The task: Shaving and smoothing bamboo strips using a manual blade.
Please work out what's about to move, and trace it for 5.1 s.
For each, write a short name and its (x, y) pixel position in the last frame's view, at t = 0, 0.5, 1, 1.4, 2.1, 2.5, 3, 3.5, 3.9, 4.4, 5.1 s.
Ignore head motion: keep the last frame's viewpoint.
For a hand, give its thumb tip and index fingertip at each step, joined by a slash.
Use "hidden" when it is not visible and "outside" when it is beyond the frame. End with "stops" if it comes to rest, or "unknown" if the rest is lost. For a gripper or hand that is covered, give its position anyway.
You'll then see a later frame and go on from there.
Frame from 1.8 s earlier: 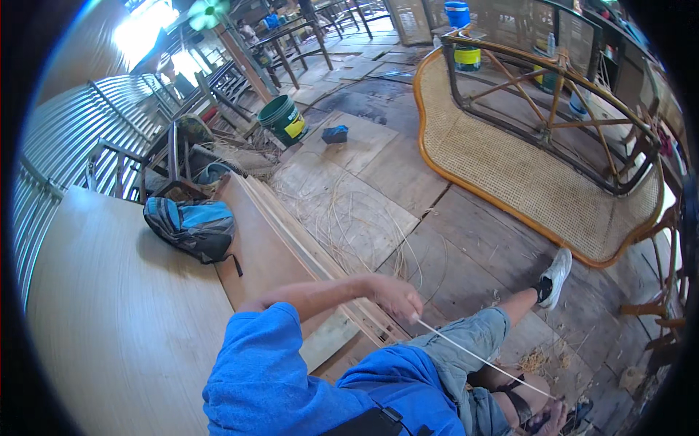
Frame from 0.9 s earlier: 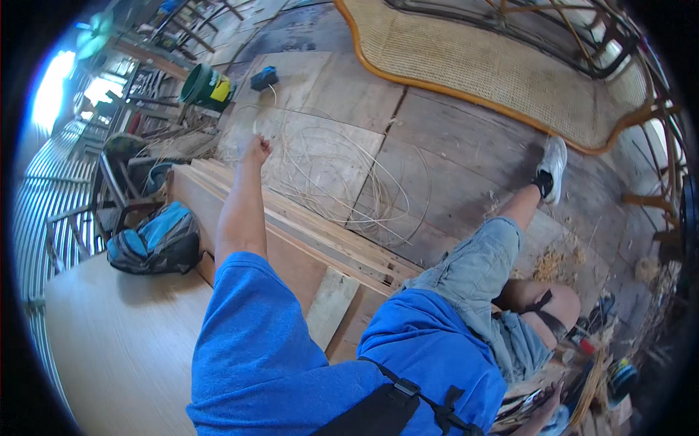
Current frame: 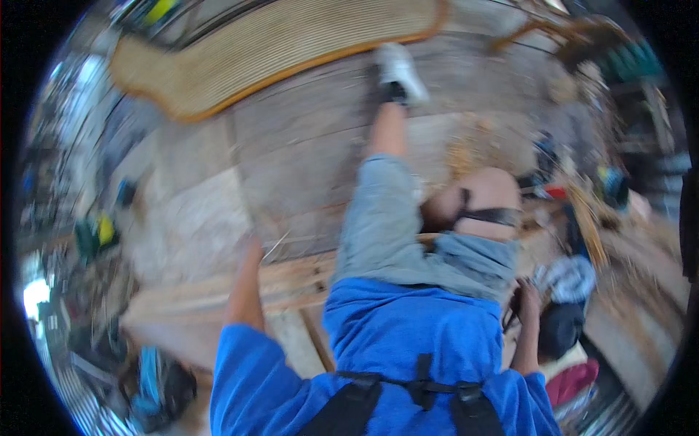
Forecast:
long thin bamboo strip: hidden (535, 193) (557, 178) (556, 203) (538, 209) (527, 193) (527, 190) (432, 159) (489, 166) (489, 182) (513, 219)
knife with black-wrapped handle: (514, 304) (514, 282) (522, 217) (544, 229) (558, 228) (563, 233) (562, 229) (548, 221) (514, 192) (546, 210) (521, 220)
left hand: (266, 242)/(263, 232) (338, 180)/(335, 172) (494, 185)/(490, 167) (513, 206)/(507, 209) (488, 218)/(482, 218) (456, 186)/(439, 188) (447, 183)/(432, 188) (340, 119)/(326, 107) (461, 177)/(453, 177) (388, 190)/(379, 195) (487, 225)/(477, 227)
right hand: (524, 283)/(520, 285) (525, 250)/(519, 260) (530, 183)/(524, 187) (556, 197)/(547, 195) (575, 199)/(569, 196) (584, 206)/(579, 204) (582, 201)/(577, 200) (573, 191)/(568, 193) (534, 158)/(531, 163) (570, 180)/(564, 185) (524, 223)/(521, 223)

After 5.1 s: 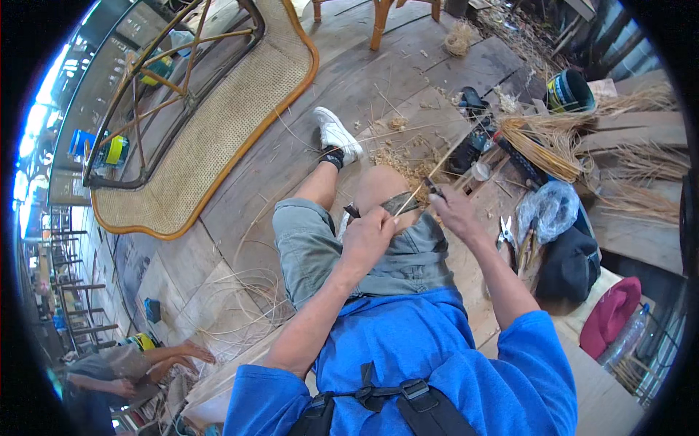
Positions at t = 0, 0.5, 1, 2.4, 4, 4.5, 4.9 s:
long thin bamboo strip: (413, 197) (399, 192) (361, 267) (379, 230) (217, 159) (308, 173) (357, 172)
knife with black-wrapped handle: (435, 191) (406, 213) (409, 209) (414, 204) (340, 255) (356, 230) (517, 50)
left hand: (390, 218)/(386, 224) (381, 225)/(376, 237) (311, 357)/(306, 366) (356, 263)/(348, 271) (178, 197)/(246, 196) (327, 272)/(314, 253) (277, 281)/(278, 284)
right hand: (437, 193)/(440, 193) (409, 217)/(421, 216) (409, 212)/(420, 209) (414, 209)/(427, 209) (331, 217)/(326, 238) (336, 209)/(336, 221) (538, 7)/(523, 7)

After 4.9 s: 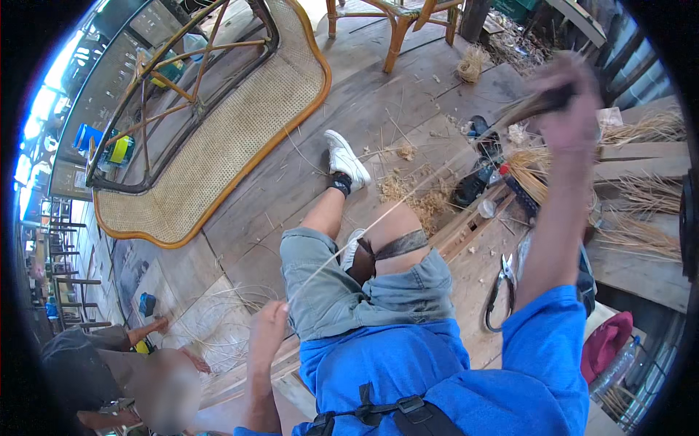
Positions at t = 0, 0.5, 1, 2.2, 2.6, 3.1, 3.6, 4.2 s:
long thin bamboo strip: (377, 220) (438, 217) (373, 279) (377, 271) (385, 272) (405, 224) (360, 304) (429, 203)
knife with black-wrapped handle: (543, 102) (473, 240) (422, 246) (457, 225) (418, 244) (412, 253) (413, 246) (413, 247)
left hand: (284, 307)/(285, 309) (410, 248)/(411, 259) (336, 328)/(332, 334) (347, 327)/(340, 339) (361, 310)/(353, 314) (395, 252)/(386, 266) (305, 378)/(297, 393) (398, 246)/(383, 254)
right hand: (570, 60)/(556, 58) (467, 232)/(468, 229) (420, 249)/(430, 250) (455, 229)/(452, 236) (418, 249)/(428, 249) (411, 257)/(423, 256) (412, 250)/(424, 249) (410, 250)/(420, 250)

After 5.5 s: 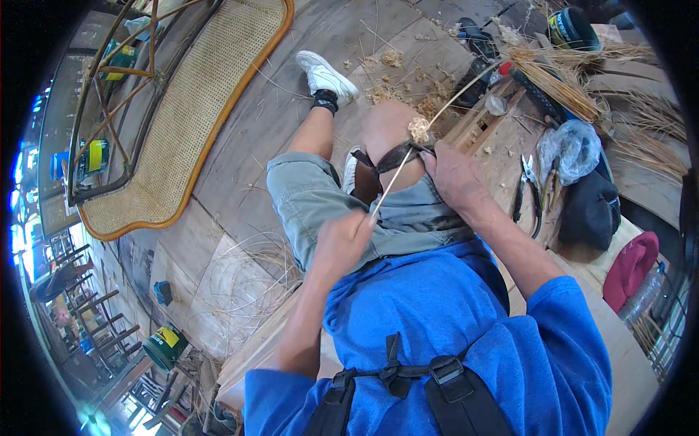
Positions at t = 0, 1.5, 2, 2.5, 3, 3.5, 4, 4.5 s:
long thin bamboo strip: (391, 183) (355, 243) (416, 131) (414, 117) (372, 222) (389, 171) (382, 204) (387, 189)
left hand: (371, 220)/(361, 230) (282, 359)/(282, 374) (401, 169)/(389, 179) (400, 163)/(391, 179) (303, 345)/(300, 360) (374, 178)/(360, 189) (352, 262)/(341, 274) (362, 218)/(351, 222)

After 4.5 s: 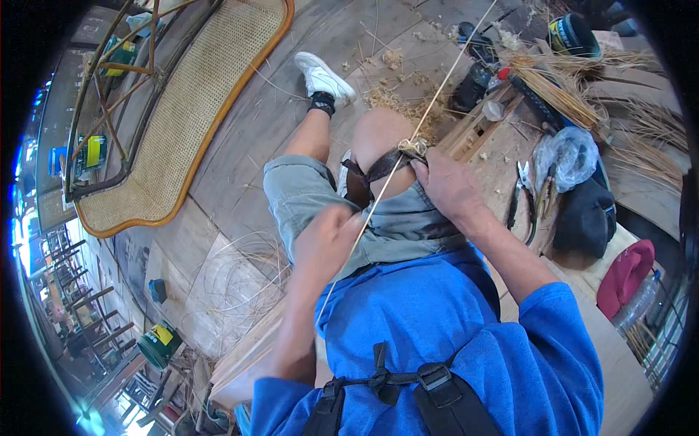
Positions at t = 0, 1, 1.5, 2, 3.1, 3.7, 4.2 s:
long thin bamboo strip: (382, 193) (393, 179) (391, 196) (396, 191) (386, 206) (299, 213) (328, 198)
knife with black-wrapped handle: (419, 160) (455, 150) (432, 142) (423, 161) (426, 159) (474, 161) (472, 204)
left hand: (357, 221)/(346, 225) (375, 217)/(369, 228) (370, 242)/(363, 252) (382, 221)/(371, 238) (365, 245)/(354, 258) (289, 288)/(295, 293) (335, 181)/(331, 172)
right hand: (418, 165)/(431, 165) (444, 146)/(450, 148) (431, 147)/(445, 152) (421, 165)/(436, 164) (425, 159)/(438, 162) (468, 158)/(474, 162) (577, 210)/(579, 206)

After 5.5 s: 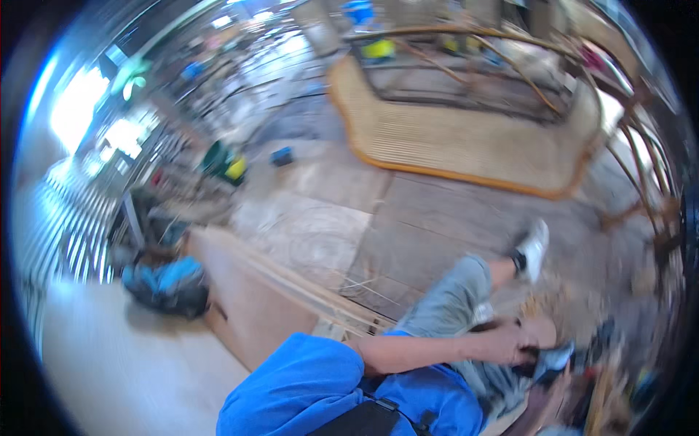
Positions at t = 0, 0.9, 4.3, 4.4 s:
long thin bamboo strip: (437, 330) (433, 343) (480, 330) (480, 330)
black smartphone: (552, 364) (525, 334) hidden hidden
left hand: (528, 363)/(539, 352) (498, 282)/(499, 277) outside outside
right hand: (563, 366)/(566, 347) (554, 348)/(550, 347) (517, 383)/(518, 379) (517, 381)/(518, 376)

